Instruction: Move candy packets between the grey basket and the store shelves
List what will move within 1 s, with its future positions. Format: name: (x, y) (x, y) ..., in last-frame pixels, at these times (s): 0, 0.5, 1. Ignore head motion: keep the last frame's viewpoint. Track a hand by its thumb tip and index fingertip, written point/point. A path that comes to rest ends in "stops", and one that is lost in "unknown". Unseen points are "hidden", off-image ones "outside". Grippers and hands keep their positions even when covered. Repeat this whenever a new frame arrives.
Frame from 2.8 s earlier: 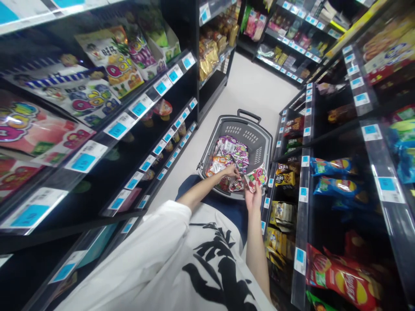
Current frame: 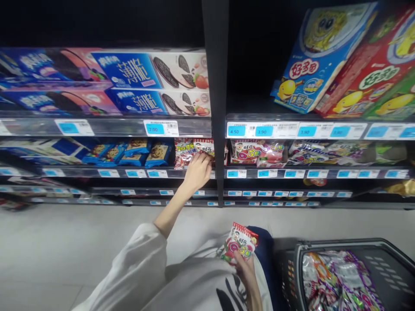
red and white gummy candy packet: (239, 244) (245, 292) outside
left hand: (209, 164)/(212, 162) (213, 183)/(213, 181) outside/(306, 299)

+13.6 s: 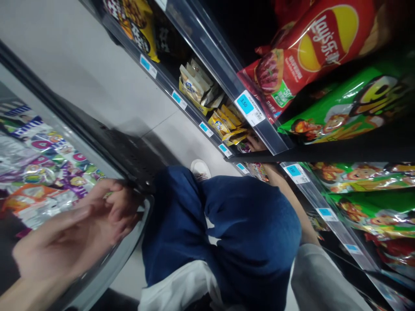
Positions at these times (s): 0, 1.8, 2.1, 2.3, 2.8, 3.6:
purple grape gummy packet: hidden (84, 179) (84, 179) (64, 181) outside outside
left hand: (84, 212)/(107, 199) outside/(1, 162) (73, 185)/(79, 178) (47, 176)/(55, 178) unknown

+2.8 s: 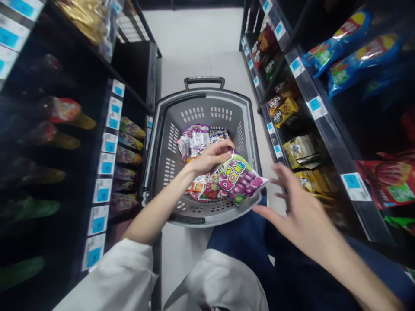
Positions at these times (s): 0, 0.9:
purple grape gummy packet: (238, 178) (253, 174)
left hand: (235, 157)/(232, 153) (241, 166)/(246, 159)
right hand: (254, 207)/(270, 169) (262, 195)/(264, 192)

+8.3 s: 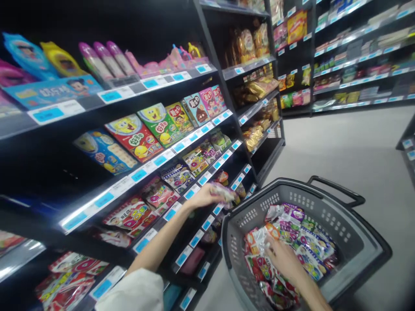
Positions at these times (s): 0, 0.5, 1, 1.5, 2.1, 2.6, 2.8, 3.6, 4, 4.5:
purple grape gummy packet: (222, 193) (211, 143) (211, 146) (212, 149) (218, 149) (213, 153) stops
purple grape gummy packet: (290, 232) (290, 232) (290, 232) (290, 232) (290, 232) (290, 232) (288, 229) (280, 218) (294, 239) (294, 239)
left hand: (225, 198)/(228, 193) (214, 144)/(213, 141) unknown
right hand: (268, 247)/(264, 244) (284, 268)/(274, 262) (285, 270)/(275, 262) (287, 271)/(276, 262) (283, 269)/(280, 266) (284, 273)/(285, 272) (283, 271)/(285, 270) (290, 225)/(288, 237) (307, 222)/(306, 232) (310, 226)/(309, 222)

